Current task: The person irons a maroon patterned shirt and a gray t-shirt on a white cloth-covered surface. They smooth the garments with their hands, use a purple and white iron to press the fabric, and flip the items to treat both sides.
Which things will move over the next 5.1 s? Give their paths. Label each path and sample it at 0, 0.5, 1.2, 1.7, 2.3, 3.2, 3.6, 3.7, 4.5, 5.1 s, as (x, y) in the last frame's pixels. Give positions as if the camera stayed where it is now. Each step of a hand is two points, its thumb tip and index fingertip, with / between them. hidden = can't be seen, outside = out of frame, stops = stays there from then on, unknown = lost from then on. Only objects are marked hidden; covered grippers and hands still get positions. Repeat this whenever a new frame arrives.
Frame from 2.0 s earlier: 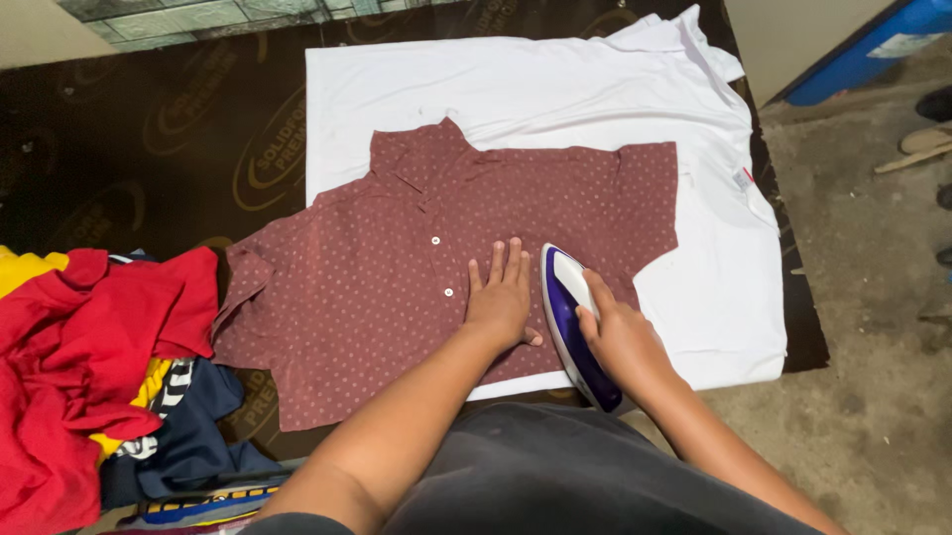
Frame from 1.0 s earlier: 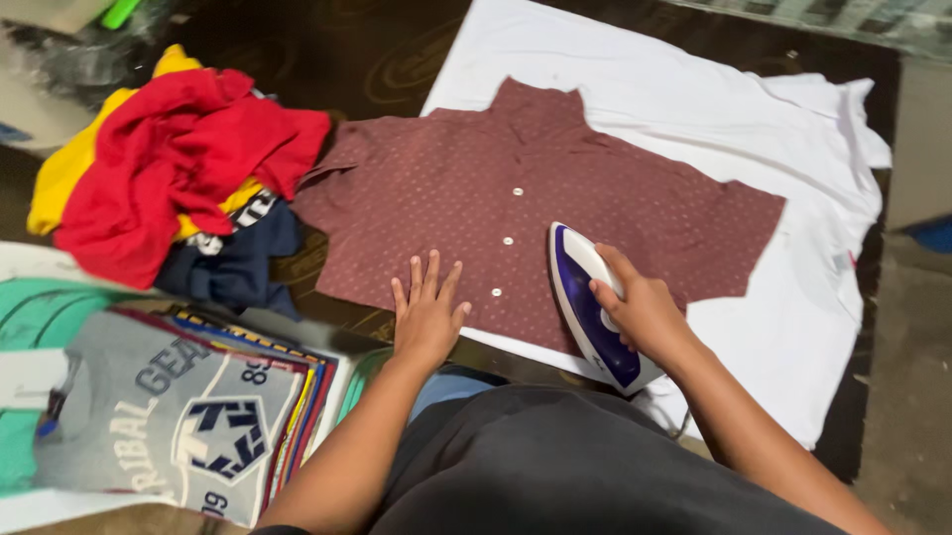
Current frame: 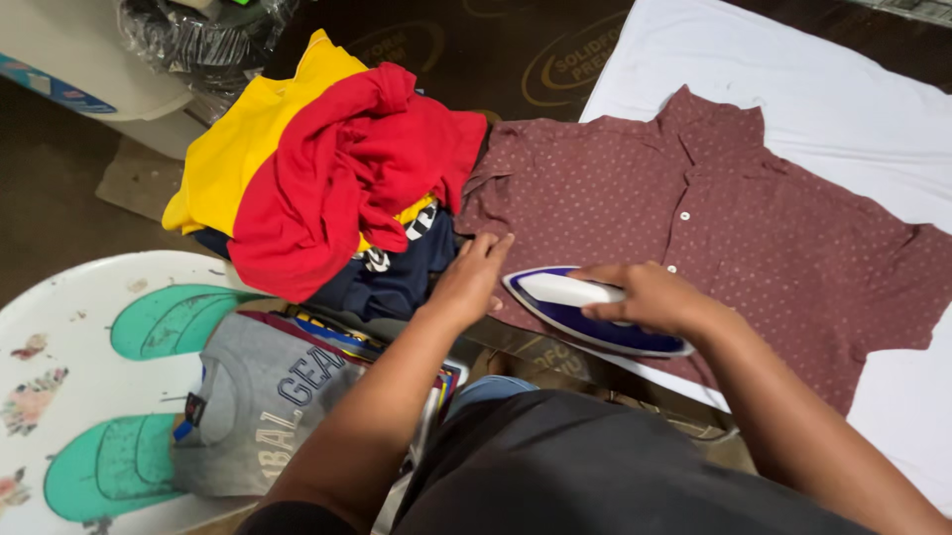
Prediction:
purple and white iron: (592, 311) (588, 305) (625, 220) (623, 231) (586, 191) (654, 191) (651, 182) (649, 187) (592, 246) (674, 281)
left hand: (496, 307)/(511, 235) (492, 296)/(503, 240) (546, 295)/(557, 206) (551, 295)/(548, 203) (517, 261)/(511, 205) (578, 276)/(585, 184) (571, 270)/(575, 187) (553, 265)/(547, 189) (531, 273)/(518, 196) (564, 284)/(578, 223)
right hand: (583, 315)/(567, 273) (583, 308)/(581, 273) (623, 191)/(642, 165) (601, 214)/(608, 179) (566, 179)/(570, 153) (638, 174)/(653, 150) (632, 160)/(646, 134) (626, 170)/(640, 140) (570, 235)/(575, 203) (664, 272)/(676, 227)

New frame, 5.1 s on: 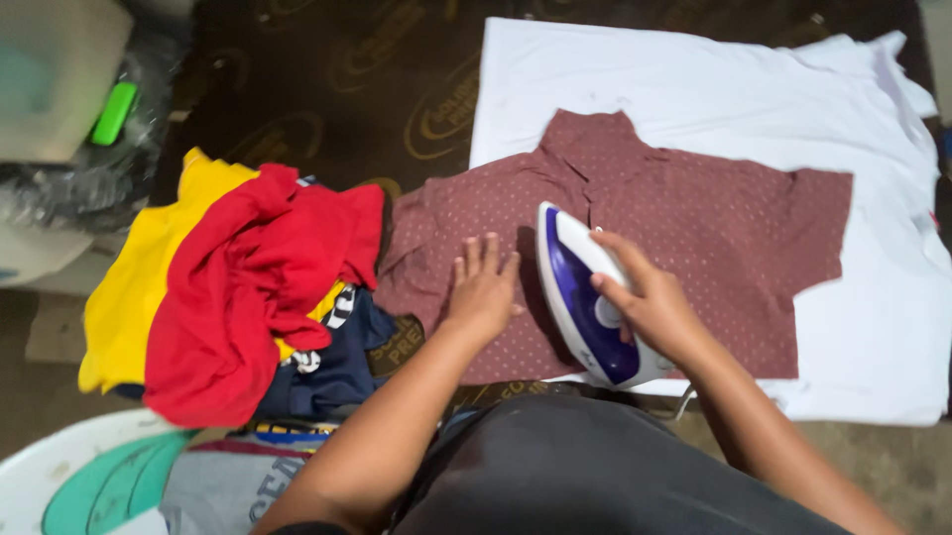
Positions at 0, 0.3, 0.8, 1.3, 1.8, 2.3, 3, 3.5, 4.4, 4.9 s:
purple and white iron: (595, 299) (665, 301) (776, 304) (882, 321) outside (932, 361) (937, 385) stops
maroon patterned button-up shirt: (602, 256) (595, 260) (609, 265) (651, 277) (627, 270) (603, 267) (620, 266) (657, 262) (669, 250) (689, 248)
left hand: (519, 311)/(515, 250) (557, 322)/(564, 304) (598, 307)/(604, 288) (687, 338)/(690, 321) (723, 357)/(733, 306) (683, 347)/(695, 306) (495, 367)/(455, 344) (563, 307)/(555, 295) (541, 317)/(532, 283) (651, 317)/(614, 268)
right hand: (596, 282)/(595, 236) (676, 273)/(685, 230) (798, 273)/(799, 249) (861, 280)/(881, 252) (918, 322)/(941, 293) (868, 316)/(884, 290) (567, 372)/(561, 345) (560, 328)/(556, 294) (679, 237)/(666, 229) (725, 224)/(683, 230)

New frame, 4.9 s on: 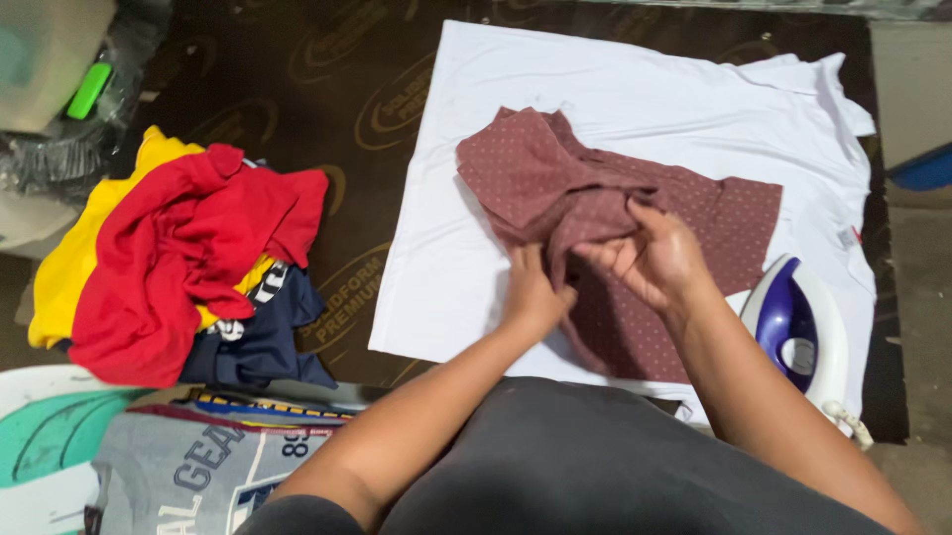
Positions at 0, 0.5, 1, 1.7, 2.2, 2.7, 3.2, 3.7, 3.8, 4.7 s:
maroon patterned button-up shirt: (617, 230) (684, 201) (612, 237) (601, 219) (591, 272) (596, 235) (565, 210) (563, 207) (563, 205) (548, 242)
left hand: (578, 294)/(546, 246) (551, 208)/(565, 198) (543, 314)/(539, 305) (463, 246)/(467, 232) (464, 254)/(501, 272) (472, 176)/(471, 164) (376, 223)/(407, 226) (403, 261)/(385, 260) (380, 266)/(361, 261) (401, 321)/(382, 279)
right hand: (633, 199)/(598, 205) (856, 162)/(861, 141) (736, 256)/(749, 257) (704, 254)/(709, 243) (675, 311)/(657, 311) (720, 230)/(702, 211) (722, 265)/(704, 270) (728, 292)/(723, 289) (747, 306)/(748, 311) (707, 362)/(694, 338)

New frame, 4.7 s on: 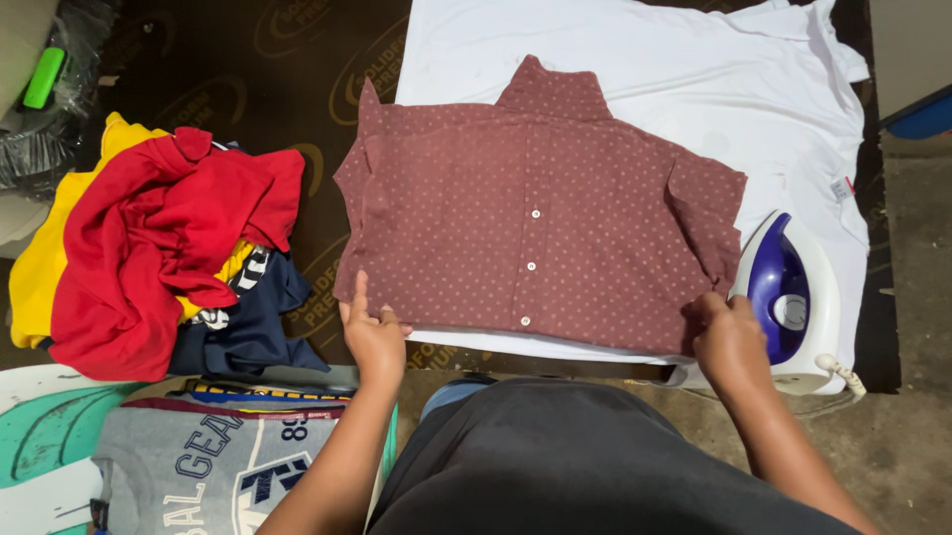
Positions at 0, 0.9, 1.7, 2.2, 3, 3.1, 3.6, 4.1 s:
maroon patterned button-up shirt: (535, 220) (540, 241) (541, 225) stops
left hand: (388, 312)/(363, 270) (505, 307)/(510, 274) (386, 192)/(395, 180) (412, 168)/(396, 180) (419, 163)/(419, 161) (478, 196)/(472, 169) (438, 185)/(407, 143) (536, 274)/(535, 232)
right hand: (704, 335)/(690, 312) (680, 268)/(698, 232) (548, 201)/(546, 171) (539, 192)/(529, 161) (535, 190)/(527, 159) (533, 190)/(526, 158) (657, 179)/(693, 149) (678, 266)/(694, 239)

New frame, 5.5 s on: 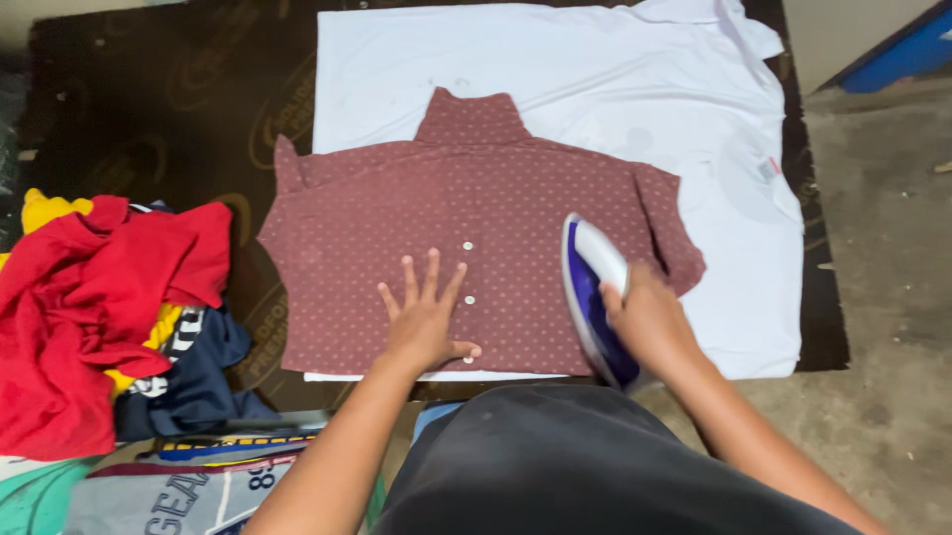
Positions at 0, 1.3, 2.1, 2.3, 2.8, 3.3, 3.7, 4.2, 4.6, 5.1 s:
purple and white iron: (604, 302) (529, 286) (521, 263) (525, 272) (520, 308) (516, 319) (530, 321) (579, 293) (574, 242) (545, 289)
right hand: (605, 285)/(628, 284) (512, 260)/(534, 257) (500, 235)/(524, 235) (509, 251)/(532, 252) (508, 292)/(529, 286) (508, 310)/(529, 302) (531, 316)/(553, 300) (566, 262)/(593, 263) (562, 209)/(584, 213) (530, 267)/(550, 262)

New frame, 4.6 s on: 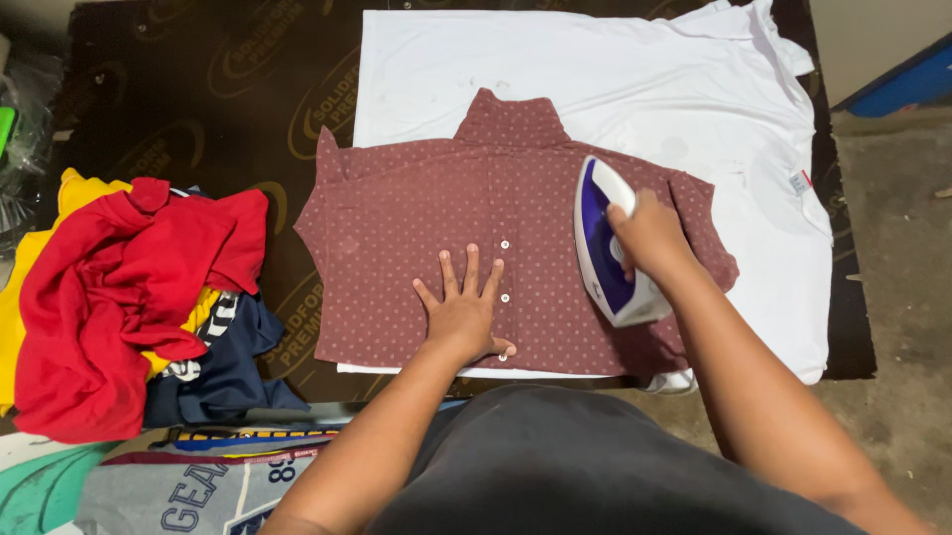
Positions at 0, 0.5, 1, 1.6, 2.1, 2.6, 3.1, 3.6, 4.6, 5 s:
purple and white iron: (616, 242) (588, 290) (521, 288) (460, 231) (444, 233) (416, 252) (420, 291) (408, 330) (455, 270) (449, 266)
left hand: (510, 359)/(498, 260) (507, 363)/(496, 264) (429, 326)/(423, 269) (400, 331)/(390, 252) (404, 334)/(391, 259) (392, 345)/(356, 277) (387, 343)/(354, 279) (350, 327)/(332, 290) (417, 340)/(411, 250) (418, 342)/(405, 248)
right hand: (612, 209)/(631, 214) (579, 264)/(597, 261) (512, 266)/(531, 253) (446, 202)/(472, 204) (426, 203)/(453, 202) (392, 228)/(419, 221) (399, 273)/(425, 260) (394, 326)/(404, 296) (440, 244)/(465, 240) (435, 242)/(461, 237)

